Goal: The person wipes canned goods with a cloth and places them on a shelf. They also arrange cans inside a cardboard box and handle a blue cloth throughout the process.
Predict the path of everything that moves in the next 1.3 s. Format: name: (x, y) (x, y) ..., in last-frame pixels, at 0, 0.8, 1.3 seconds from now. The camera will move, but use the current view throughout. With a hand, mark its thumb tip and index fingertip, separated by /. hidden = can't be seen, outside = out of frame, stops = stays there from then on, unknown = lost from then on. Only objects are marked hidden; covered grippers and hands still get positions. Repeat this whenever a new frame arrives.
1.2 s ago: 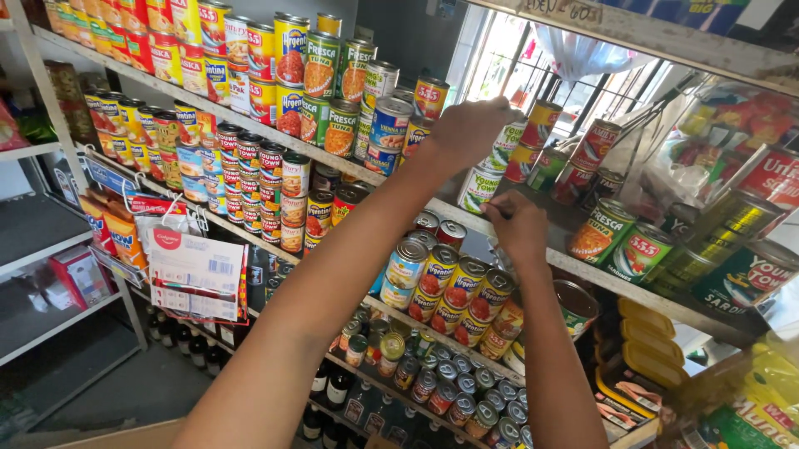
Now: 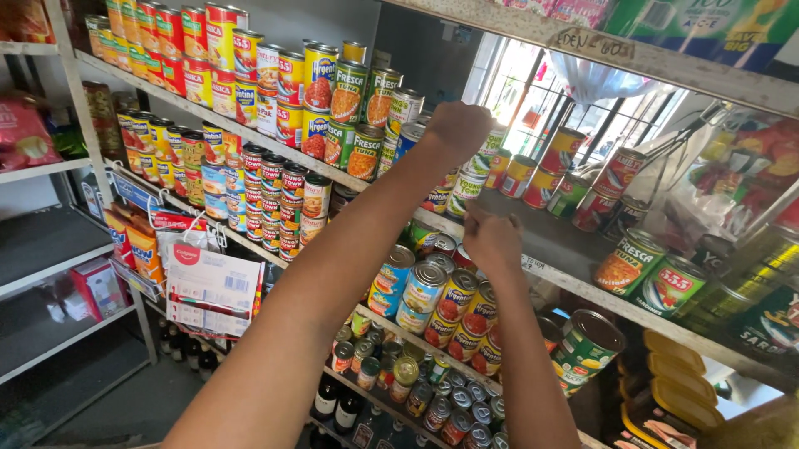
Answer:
left hand: (483, 127)/(479, 126) (484, 133)/(485, 126) (560, 229)/(573, 203)
right hand: (470, 217)/(465, 207) (466, 216)/(461, 208) (556, 263)/(562, 236)

